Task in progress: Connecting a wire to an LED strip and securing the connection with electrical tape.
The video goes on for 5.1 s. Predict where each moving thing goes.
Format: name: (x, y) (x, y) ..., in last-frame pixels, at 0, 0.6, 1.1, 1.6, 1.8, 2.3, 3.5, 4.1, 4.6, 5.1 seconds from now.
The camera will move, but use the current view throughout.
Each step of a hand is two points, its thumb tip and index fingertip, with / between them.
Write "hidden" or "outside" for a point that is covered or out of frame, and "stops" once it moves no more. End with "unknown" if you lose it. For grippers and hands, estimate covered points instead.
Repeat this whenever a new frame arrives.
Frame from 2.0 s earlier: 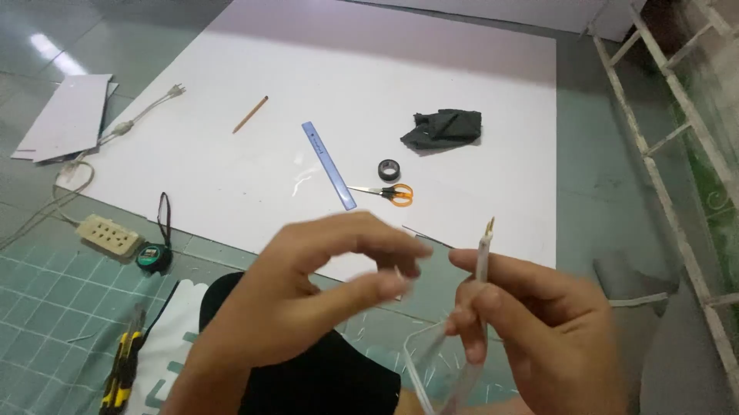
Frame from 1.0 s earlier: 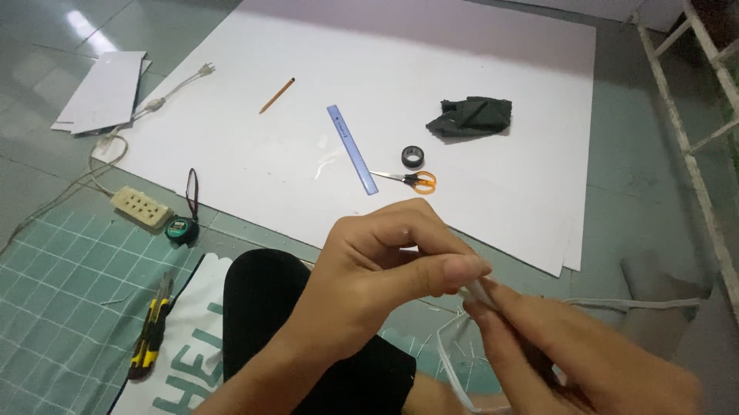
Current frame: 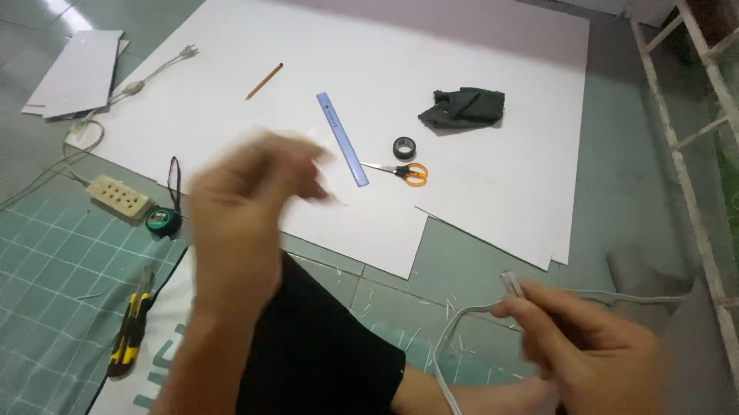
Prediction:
white LED strip: (512, 289) (532, 308) (542, 356) (545, 363) (546, 363) (548, 364) (541, 357) (529, 347) (523, 347) (514, 336)
small metal pin connector: (337, 203) (491, 263) hidden hidden hidden hidden hidden hidden hidden (517, 324)
left hand: (301, 157)/(315, 158) (477, 285)/(484, 255) (518, 337)/(531, 321) (521, 351)/(529, 327) (522, 352)/(529, 331) (512, 346)/(517, 323) (515, 354)/(526, 344) (533, 368)/(533, 368) (529, 357)/(532, 356) (504, 329)/(509, 324)
right hand: (519, 311)/(520, 288) (523, 315)/(518, 278) (514, 356)/(517, 326) (525, 358)/(526, 336) (537, 359)/(528, 333) (540, 359)/(526, 339) (532, 350)/(519, 342) (531, 341)/(515, 339) (510, 359)/(506, 333) (515, 360)/(503, 315)

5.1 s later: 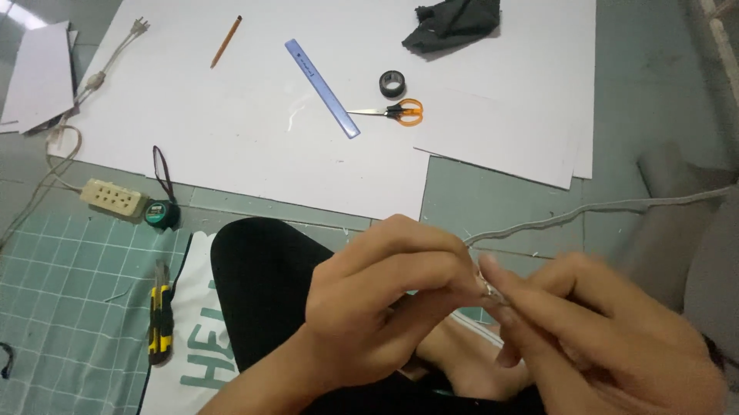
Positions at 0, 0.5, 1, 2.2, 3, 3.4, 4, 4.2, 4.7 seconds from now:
white LED strip: (495, 295) (488, 281) (491, 286) (491, 304) (525, 323) (523, 327) (527, 322) (522, 319) (503, 322)
small metal pin connector: (485, 289) (479, 272) hidden hidden (508, 326) hidden hidden hidden hidden
left hand: (472, 296)/(475, 291) (460, 288)/(466, 273) (460, 297)/(476, 267) (459, 310)/(466, 290) (489, 334)/(492, 324) (517, 371)/(491, 372) (536, 366)/(503, 364) (533, 346)/(496, 372) (506, 382)/(452, 367)
right hand: (500, 320)/(480, 274) (492, 304)/(481, 261) (510, 319)/(484, 265) (511, 341)/(493, 300) (546, 335)/(529, 292) (538, 372)/(515, 303) (541, 388)/(493, 316) (506, 388)/(486, 311) (499, 346)/(504, 302)

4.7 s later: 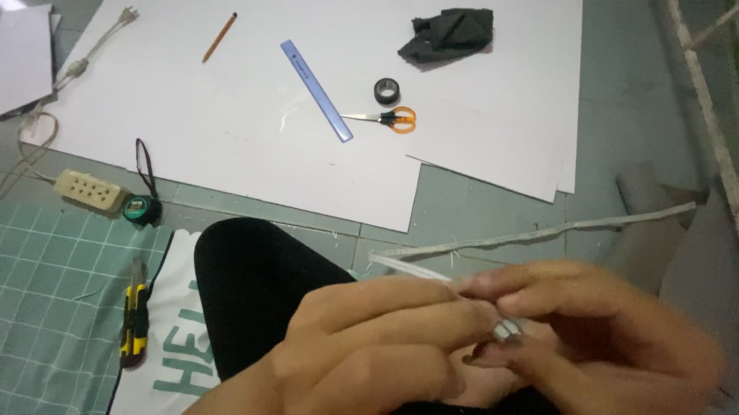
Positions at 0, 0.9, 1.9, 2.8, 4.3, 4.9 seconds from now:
white LED strip: (507, 331) (490, 316) (517, 248) (521, 247) (545, 242) (542, 243)
left hand: (513, 392)/(463, 376) (443, 312)/(435, 282) (495, 313)/(493, 299) (492, 297)/(490, 293) (483, 263)/(495, 241) (504, 292)/(516, 282)
right hand: (497, 354)/(505, 310) (488, 331)/(495, 310) (480, 317)/(485, 290) (474, 315)/(481, 289) (496, 282)/(457, 261) (497, 317)/(482, 301)

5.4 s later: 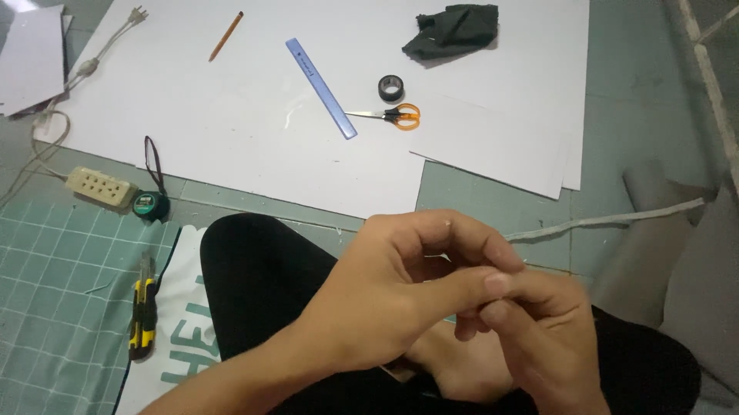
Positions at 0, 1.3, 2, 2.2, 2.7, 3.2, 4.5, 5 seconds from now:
white LED strip: (537, 234) (529, 236) (534, 231) (532, 233) (535, 234) (537, 234) (552, 234) (476, 271)
left hand: (497, 286)/(512, 273) (493, 269)/(492, 236) (503, 265)/(496, 248) (501, 264)/(494, 247) (500, 266)/(492, 246) (508, 267)/(501, 261) (512, 264)/(517, 257) (472, 240)/(484, 213)
right hand: (493, 310)/(476, 297) (474, 300)/(479, 275) (477, 295)/(475, 277) (471, 294)/(472, 275) (471, 296)/(463, 283) (477, 297)/(472, 278) (484, 296)/(473, 295) (474, 308)/(457, 263)

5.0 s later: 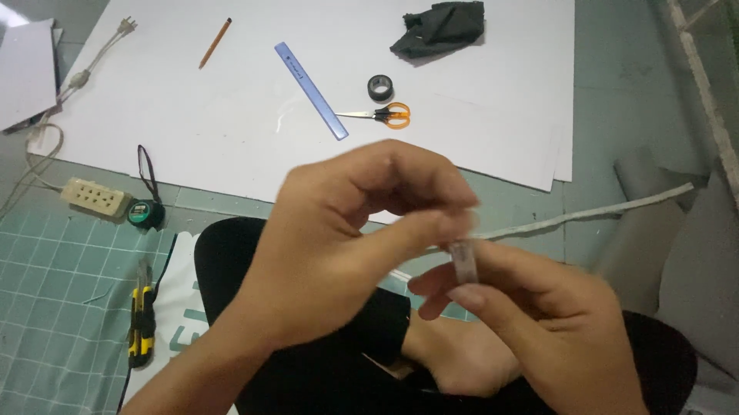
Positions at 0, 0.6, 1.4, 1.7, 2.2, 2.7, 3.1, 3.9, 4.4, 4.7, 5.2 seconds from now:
white LED strip: (464, 263) (480, 238) (506, 262) (511, 272) (511, 278) (538, 297) (556, 216) (579, 307) (579, 325) (575, 324) (484, 225)
small metal pin connector: hidden (465, 222) (485, 243) (488, 250) (482, 256) hidden hidden (504, 287) hidden hidden hidden
left hand: (451, 231)/(462, 204) (456, 220)/(465, 208) (470, 239)/(477, 227) (468, 248)/(476, 230) (462, 250)/(472, 239) (505, 296)/(502, 276) (502, 312)/(500, 288) (520, 346)/(515, 312) (532, 354)/(522, 313) (523, 347)/(541, 286) (519, 343)/(518, 306)
right hand: (463, 300)/(445, 256) (491, 259)/(475, 236) (501, 291)/(496, 259) (505, 301)/(491, 267) (501, 301)/(495, 258) (498, 303)/(505, 284) (554, 310)/(553, 275) (563, 310)/(579, 308) (596, 312)/(605, 310) (593, 324)/(604, 325) (588, 306)/(586, 311)

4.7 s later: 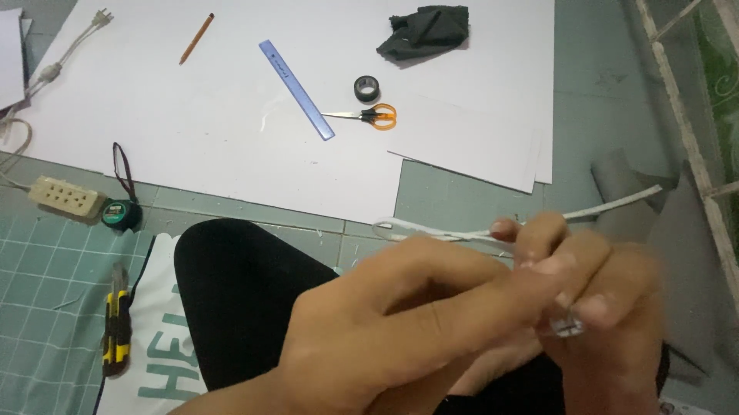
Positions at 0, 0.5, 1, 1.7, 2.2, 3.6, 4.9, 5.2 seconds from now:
white LED strip: (566, 326) (479, 230) (491, 227) (499, 231) (500, 232) (508, 224) (537, 259) (541, 260)
small metal pin connector: hidden hidden (548, 326) (540, 306) (534, 294) (546, 283) hidden hidden
left hand: (520, 350)/(539, 290) (516, 346)/(517, 309) (500, 350)/(511, 331) (516, 315)/(523, 315) (509, 293)/(518, 295) (505, 292)/(526, 286) (500, 272)/(513, 268) (512, 275)/(526, 263)
right hand: (583, 326)/(594, 327) (577, 309)/(576, 314) (591, 330)/(581, 330) (571, 358)/(563, 330) (546, 302)/(567, 298) (542, 285)/(564, 289) (528, 275)/(553, 254) (528, 278)/(552, 252)

